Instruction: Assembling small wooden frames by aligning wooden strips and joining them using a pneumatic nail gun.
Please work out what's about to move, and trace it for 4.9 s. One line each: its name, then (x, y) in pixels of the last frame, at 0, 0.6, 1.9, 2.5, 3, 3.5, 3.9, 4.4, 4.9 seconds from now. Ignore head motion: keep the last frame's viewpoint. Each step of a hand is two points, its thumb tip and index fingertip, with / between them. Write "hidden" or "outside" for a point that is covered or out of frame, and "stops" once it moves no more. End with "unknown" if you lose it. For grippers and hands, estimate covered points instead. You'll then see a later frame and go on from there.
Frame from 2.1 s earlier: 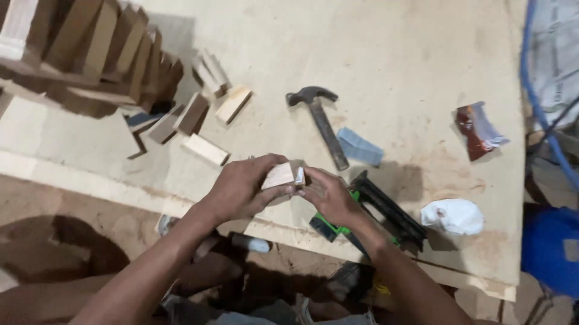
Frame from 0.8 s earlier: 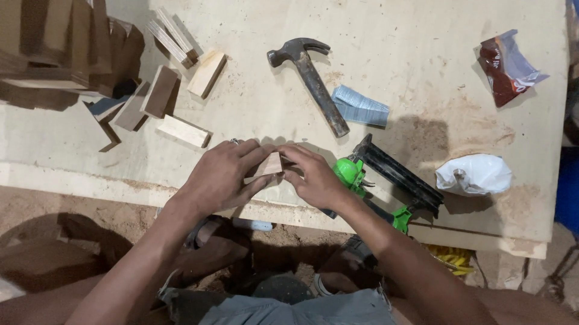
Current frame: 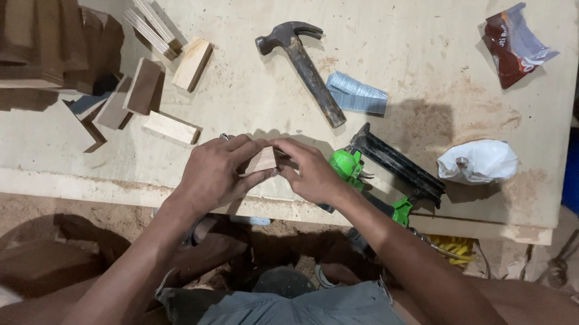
green pneumatic nail gun: (378, 179) (378, 179) (353, 188) (379, 171) (335, 138) (330, 132) (331, 124) (377, 131) (357, 178)
small wooden frame assembly: (264, 161) (265, 160) (265, 163) (266, 164) (266, 164) (266, 163) (267, 162) (259, 176) (237, 161)
left hand: (272, 172)/(269, 146) (268, 175)/(269, 146) (270, 177)/(263, 156) (274, 175)/(270, 152) (275, 175)/(268, 152) (275, 175)/(268, 150) (278, 176)/(270, 147) (264, 190)/(281, 155) (227, 129)/(244, 132)
right hand: (281, 167)/(263, 144) (282, 167)/(266, 144) (331, 202)/(354, 150) (367, 210)/(385, 176) (345, 195)/(369, 184) (338, 191)/(337, 167) (336, 184)/(327, 150) (374, 182)/(382, 167) (347, 219)/(356, 161)

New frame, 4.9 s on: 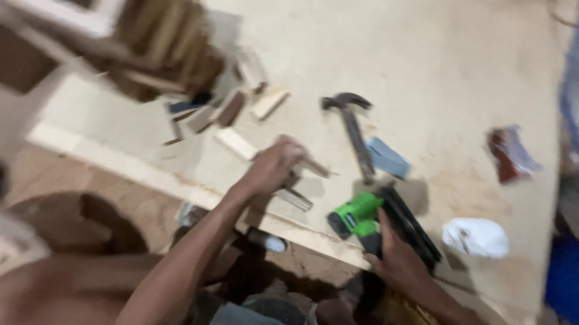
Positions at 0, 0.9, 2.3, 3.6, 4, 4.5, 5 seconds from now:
green pneumatic nail gun: (378, 224) (389, 230) stops
white glue bag: (476, 237) (497, 221) (450, 300) (486, 242) stops
small wooden frame assembly: (297, 181) (317, 175) (379, 211) (301, 157) (302, 157) (310, 182) (309, 198)
pale wooden strip: (236, 144) (236, 144) (236, 144) (236, 144) (245, 131) (314, 151) (323, 180)
left hand: (301, 153)/(306, 160) (312, 207)/(317, 143) (362, 245)/(379, 170) (276, 176)/(292, 139) (235, 146)/(236, 138) (319, 163)/(324, 143) (326, 198)/(335, 182)
right hand: (366, 257)/(382, 208) (509, 215)/(500, 208) (426, 295)/(434, 297) (408, 200)/(429, 170) (312, 170)/(318, 123) (304, 188)/(313, 171) (312, 191)/(314, 175)

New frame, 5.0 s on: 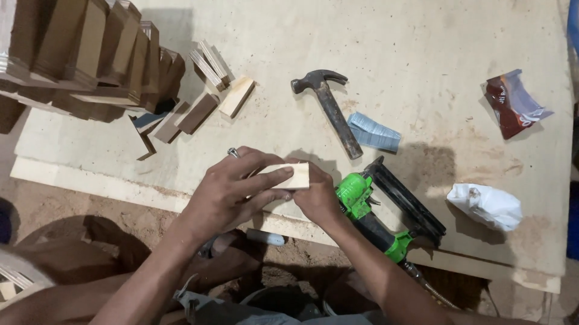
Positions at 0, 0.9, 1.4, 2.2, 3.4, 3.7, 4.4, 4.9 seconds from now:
small wooden frame assembly: (288, 191) (289, 202) (288, 208) hidden (276, 181) (289, 174) (283, 184) (286, 183)
pale wooden strip: (285, 176) (275, 171) (271, 171) (253, 187) (283, 190) (257, 173) (285, 169) (288, 169)
left hand: (288, 195)/(293, 178) (281, 196)/(268, 137) (274, 190)/(256, 144) (224, 162)/(280, 148) (276, 214)/(260, 148) (242, 174)/(257, 141) (277, 182)/(271, 178) (294, 194)/(293, 151)
right hand: (290, 183)/(288, 167) (287, 183)/(285, 164) (286, 185)/(288, 172) (292, 180)/(289, 176) (314, 174)/(314, 183) (285, 182)/(283, 167) (285, 181)/(287, 162) (289, 186)/(291, 164)

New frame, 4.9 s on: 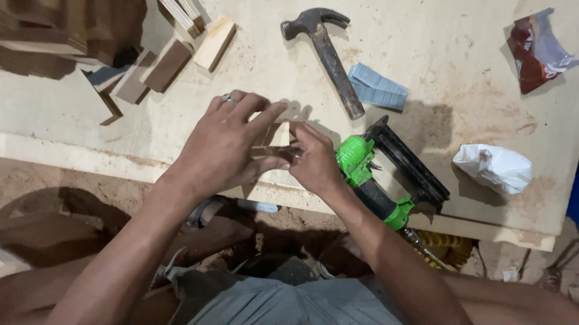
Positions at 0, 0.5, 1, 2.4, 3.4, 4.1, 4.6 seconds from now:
green pneumatic nail gun: (385, 176) (385, 176) (385, 176) hidden (359, 116) (350, 108) (365, 103)
left hand: (285, 166)/(283, 114) (276, 153)/(277, 127) (275, 154)/(279, 126) (247, 144)/(249, 123) (290, 157)/(284, 134) (292, 151)/(278, 141) (289, 150)/(279, 140)
right hand: (280, 154)/(281, 129) (279, 149)/(277, 122) (286, 151)/(278, 125) (247, 95)/(229, 65) (369, 174)/(370, 166) (356, 161)/(365, 160) (374, 167)/(348, 127)

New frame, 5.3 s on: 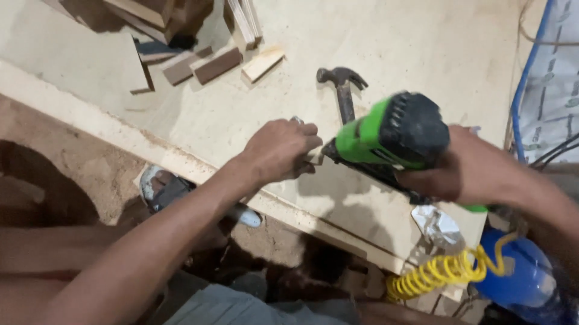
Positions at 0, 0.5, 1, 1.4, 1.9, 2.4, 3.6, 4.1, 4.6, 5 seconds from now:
green pneumatic nail gun: (389, 140) (354, 170) (356, 183) (356, 183) (356, 183) (356, 183) (356, 183) (356, 183) (351, 177) (401, 164)
small wooden frame assembly: (311, 164) (274, 131) (270, 135) (286, 159) (288, 152) stops
pale wooden strip: (315, 156) (287, 96) (274, 113) (286, 151) (286, 144) (284, 142) (289, 141) (290, 140) (289, 144) (289, 147)
left hand: (315, 165)/(312, 156) (301, 113)/(296, 57) (290, 117)/(257, 97) (290, 168)/(295, 137) (285, 155)/(295, 133) (289, 155)/(296, 134) (289, 156)/(294, 134) (293, 155)/(296, 133) (293, 160)/(295, 136) (299, 162)/(287, 144)
right hand: (401, 184)/(382, 156) (340, 197)/(370, 162) (278, 152)/(286, 141) (290, 159)/(289, 133) (295, 154)/(291, 129) (296, 155)/(291, 136) (286, 176)/(311, 130) (285, 173)/(301, 158) (328, 212)/(361, 169) (401, 196)/(408, 205)

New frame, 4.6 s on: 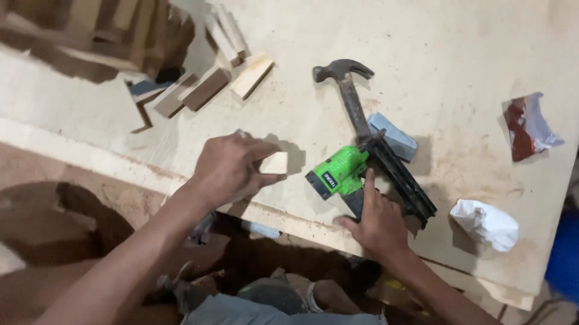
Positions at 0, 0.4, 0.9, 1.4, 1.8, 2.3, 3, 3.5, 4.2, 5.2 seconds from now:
green pneumatic nail gun: (364, 179) (415, 162) (349, 142) (350, 136) (350, 136) (349, 133) (345, 130) (405, 155) (372, 167) (357, 168)
claw hammer: (350, 99) (350, 99) (350, 99) (350, 99) (350, 99) (350, 99) (350, 99) (350, 99) (350, 99) (348, 85)
small wooden frame assembly: (274, 166) (278, 169) (273, 169) (275, 168) (276, 167) (276, 168) (277, 169) (265, 174) (221, 129) (266, 122)
left hand: (280, 179)/(279, 152) (287, 180)/(274, 161) (288, 179)/(256, 172) (289, 177)/(254, 173) (289, 180)/(253, 171) (267, 165)/(254, 174) (285, 182)/(255, 174) (283, 185)/(302, 147) (165, 85)/(175, 96) (256, 141)/(238, 111)
right hand: (337, 223)/(370, 171) (411, 205)/(420, 216) (351, 201)/(336, 177) (350, 195)/(339, 170) (350, 194)/(332, 176) (350, 192)/(339, 169) (340, 188)/(316, 157) (390, 194)/(380, 178) (355, 205)/(385, 162) (332, 105)/(358, 98)

